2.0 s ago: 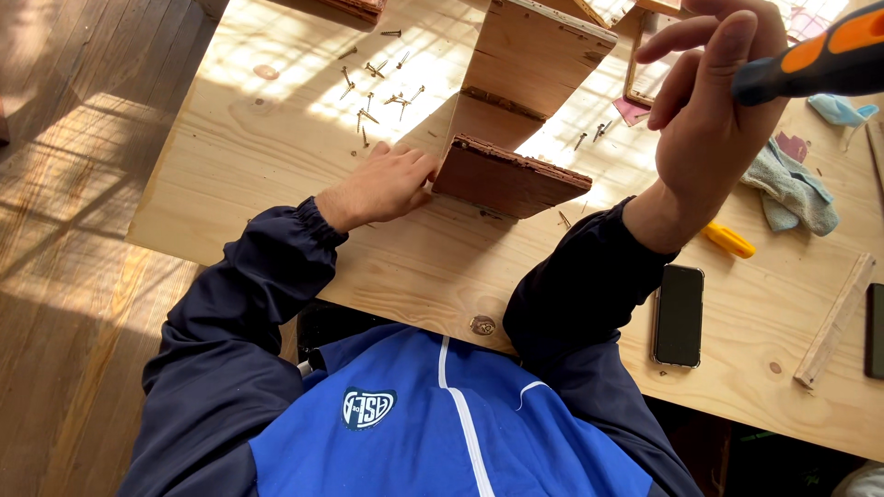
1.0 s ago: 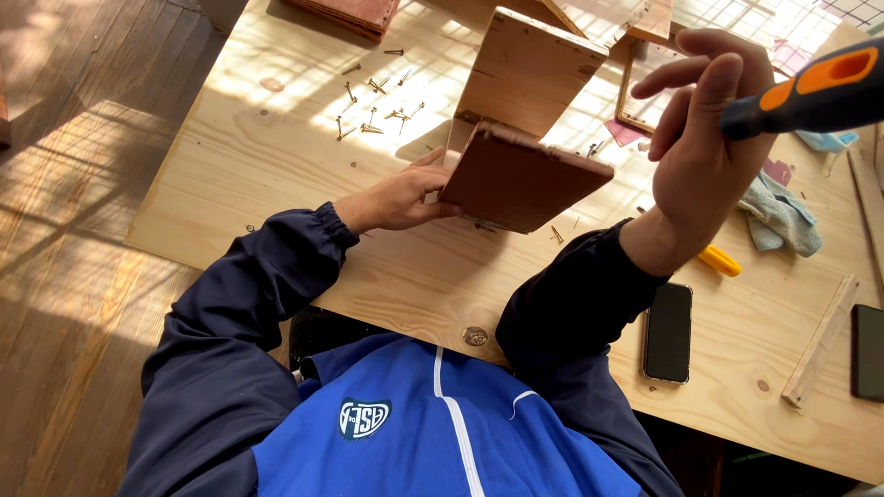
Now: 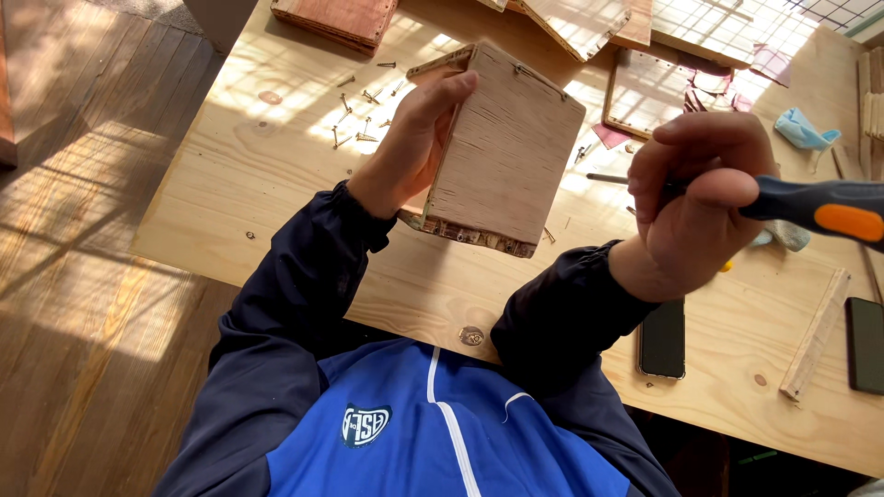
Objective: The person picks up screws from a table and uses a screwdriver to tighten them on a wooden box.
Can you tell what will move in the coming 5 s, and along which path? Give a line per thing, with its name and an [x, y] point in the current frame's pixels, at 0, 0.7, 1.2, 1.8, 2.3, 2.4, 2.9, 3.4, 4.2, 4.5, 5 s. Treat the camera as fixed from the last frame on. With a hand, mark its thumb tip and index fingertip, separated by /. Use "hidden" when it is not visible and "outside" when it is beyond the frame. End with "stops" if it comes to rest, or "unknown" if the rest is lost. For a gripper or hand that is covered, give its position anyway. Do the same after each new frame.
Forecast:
black and orange screwdriver: [767, 199] [693, 114] [590, 74] [583, 73] [634, 121] [627, 110] [629, 109] [623, 102] [648, 118] [644, 117] [635, 108]
plywood box: [497, 152] [515, 146] [494, 129] [502, 125] stops
left hand: [471, 80]/[494, 82] [471, 66]/[461, 64] [492, 187]/[515, 177] [484, 188]/[498, 202] [485, 187]/[502, 201] [485, 186]/[496, 200] [489, 208]/[485, 191] [489, 204]/[488, 187] [492, 179]/[504, 188] [494, 178]/[508, 188] [495, 172]/[510, 194]
right hand: [741, 188]/[668, 139] [653, 109]/[562, 106] [561, 83]/[501, 57] [574, 82]/[524, 76] [642, 129]/[709, 84] [634, 123]/[653, 74] [630, 108]/[618, 68] [644, 124]/[659, 43] [645, 110]/[692, 75] [638, 113]/[692, 86] [612, 93]/[658, 94]

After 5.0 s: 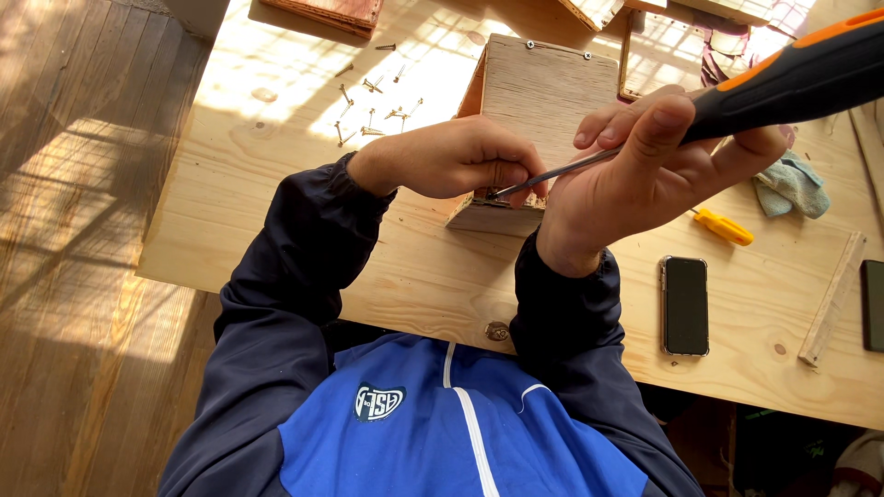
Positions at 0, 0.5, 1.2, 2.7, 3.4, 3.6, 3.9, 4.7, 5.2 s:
black and orange screwdriver: [704, 115] [705, 125] [691, 102] [686, 123] [693, 87] [704, 95] [707, 114] [679, 99] [678, 104]
left hand: [527, 175]/[541, 197] [522, 188]/[540, 201] [526, 209]/[519, 191] [513, 211]/[515, 189] [520, 199]/[519, 190] [523, 200]/[523, 192] [520, 196]/[522, 196] [515, 204]/[524, 199] [516, 207]/[512, 192]
right hand: [683, 102]/[728, 95] [693, 103]/[717, 107] [714, 127]/[723, 28] [674, 191]/[694, 81] [707, 155]/[702, 50] [664, 98]/[703, 76] [665, 107]/[698, 108] [682, 127]/[708, 46] [657, 137]/[698, 85]

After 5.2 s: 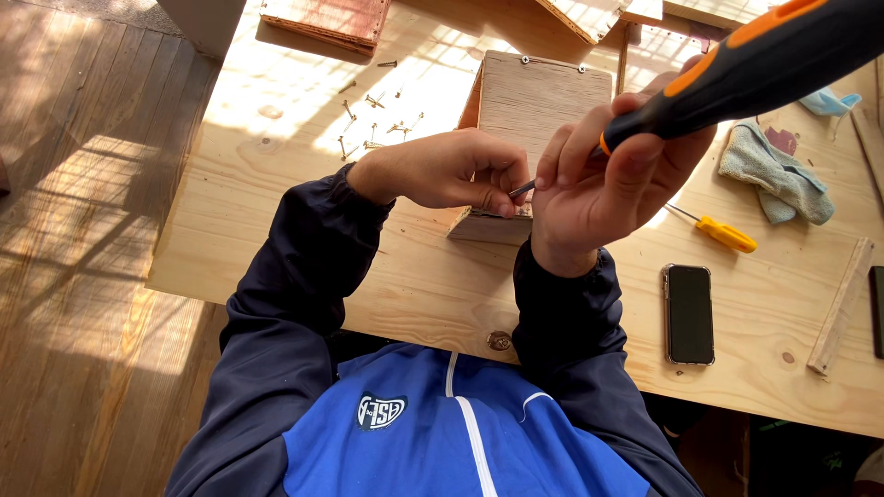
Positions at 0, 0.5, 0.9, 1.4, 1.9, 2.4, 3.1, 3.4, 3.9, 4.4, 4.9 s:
black and orange screwdriver: [663, 113] [668, 103] [677, 103] [687, 133] [697, 114] [705, 135] [694, 117] [699, 108] [687, 132] [692, 117] [695, 102]
left hand: [513, 216]/[509, 201] [515, 222]/[504, 192] [512, 200]/[524, 209] [518, 219]/[510, 201] [512, 203]/[535, 206] [516, 212]/[518, 202] [518, 217]/[518, 199] [511, 208]/[528, 204] [517, 222]/[509, 197] [521, 227]/[503, 191] [516, 215]/[522, 205]
right hand: [644, 144]/[681, 94] [640, 129]/[682, 58] [682, 128]/[705, 61] [710, 177]/[699, 74] [722, 146]/[750, 46] [709, 154]/[762, 71] [708, 150]/[746, 81] [727, 136]/[718, 60] [700, 144]/[736, 81] [708, 148]/[680, 93] [687, 133]/[717, 68]

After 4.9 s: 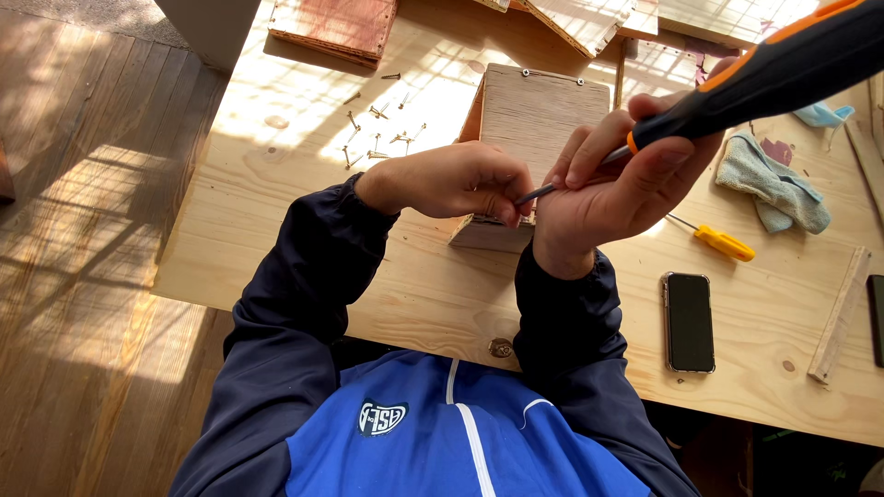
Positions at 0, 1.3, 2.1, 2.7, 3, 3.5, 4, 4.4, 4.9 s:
black and orange screwdriver: [688, 116] [694, 117] [691, 119] [687, 115] [696, 126] [682, 110] [696, 117] [688, 99] [715, 145]
left hand: [516, 224]/[522, 214] [517, 225]/[528, 218] [518, 225]/[524, 213] [518, 226]/[527, 217] [519, 230]/[524, 217] [521, 230]/[528, 217] [521, 230]/[531, 217] [502, 228]/[500, 209] [519, 229]/[497, 204]
right hand: [681, 145]/[708, 84] [717, 153]/[722, 64] [709, 155]/[716, 69] [710, 149]/[721, 68] [720, 154]/[742, 70] [709, 140]/[735, 59] [729, 153]/[699, 67] [732, 118]/[721, 37] [779, 177]/[770, 72]

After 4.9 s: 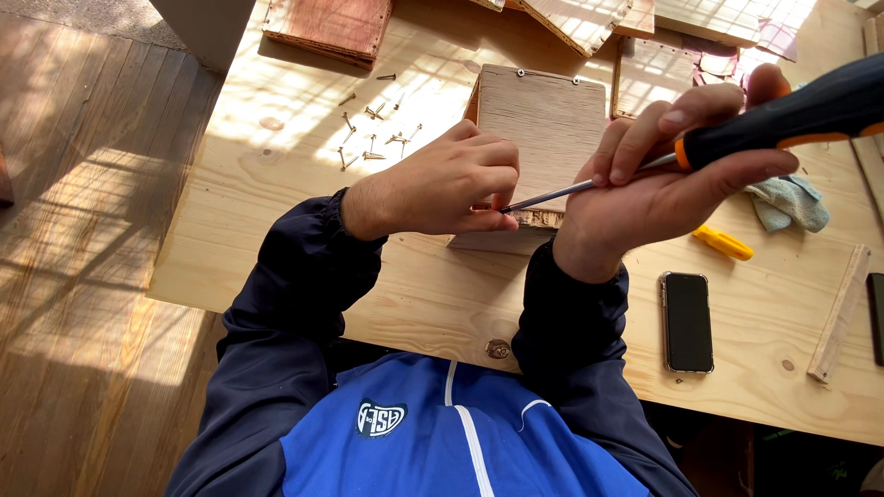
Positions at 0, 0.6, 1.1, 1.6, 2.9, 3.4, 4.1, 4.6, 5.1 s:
black and orange screwdriver: [711, 144] [735, 141] [723, 137] [722, 136] [699, 148] [683, 136] [660, 131] [678, 140] [669, 142]
left hand: [516, 229]/[494, 204] [454, 111]/[441, 103] [380, 112]/[378, 121] [387, 85]/[372, 92] [530, 221]/[531, 214] [524, 214]/[526, 213] [523, 215]/[522, 212] [526, 225]/[536, 223] [526, 224]/[519, 223]
right hand: [775, 175]/[766, 70] [817, 143]/[788, 55] [781, 143]/[737, 73] [765, 144]/[720, 80] [707, 176]/[669, 109] [669, 156]/[673, 100] [647, 169]/[644, 92] [627, 167]/[660, 107] [629, 184]/[658, 120]

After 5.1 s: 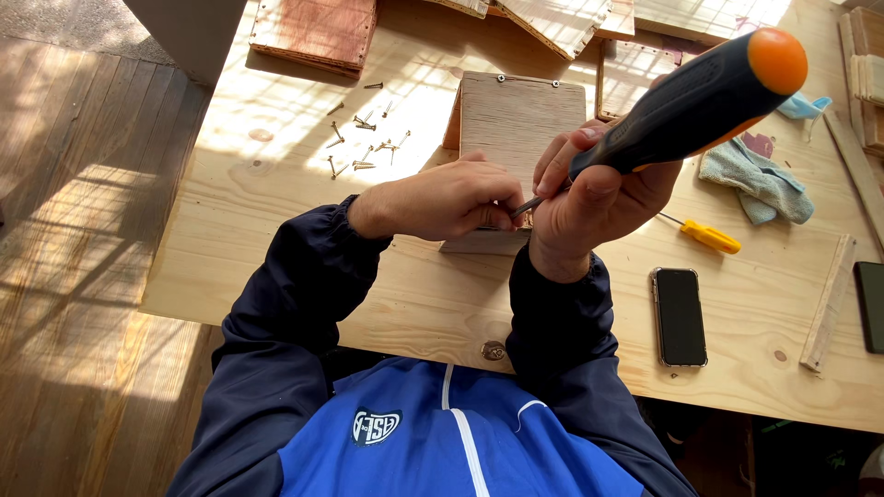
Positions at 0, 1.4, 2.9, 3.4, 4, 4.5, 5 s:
black and orange screwdriver: [642, 138] [628, 122] [657, 178] [625, 106] [607, 105] [607, 91] [620, 87]
left hand: [512, 224]/[505, 223] [515, 226]/[497, 213] [519, 243]/[510, 216] [518, 239]/[506, 212] [518, 238]/[504, 215] [522, 230]/[511, 223] [530, 231]/[509, 212]
right hand: [605, 180]/[631, 117] [664, 161]/[603, 58] [628, 205]/[620, 151] [586, 146]/[602, 99] [549, 131]/[622, 103] [555, 133]/[632, 99] [640, 120]/[609, 66]

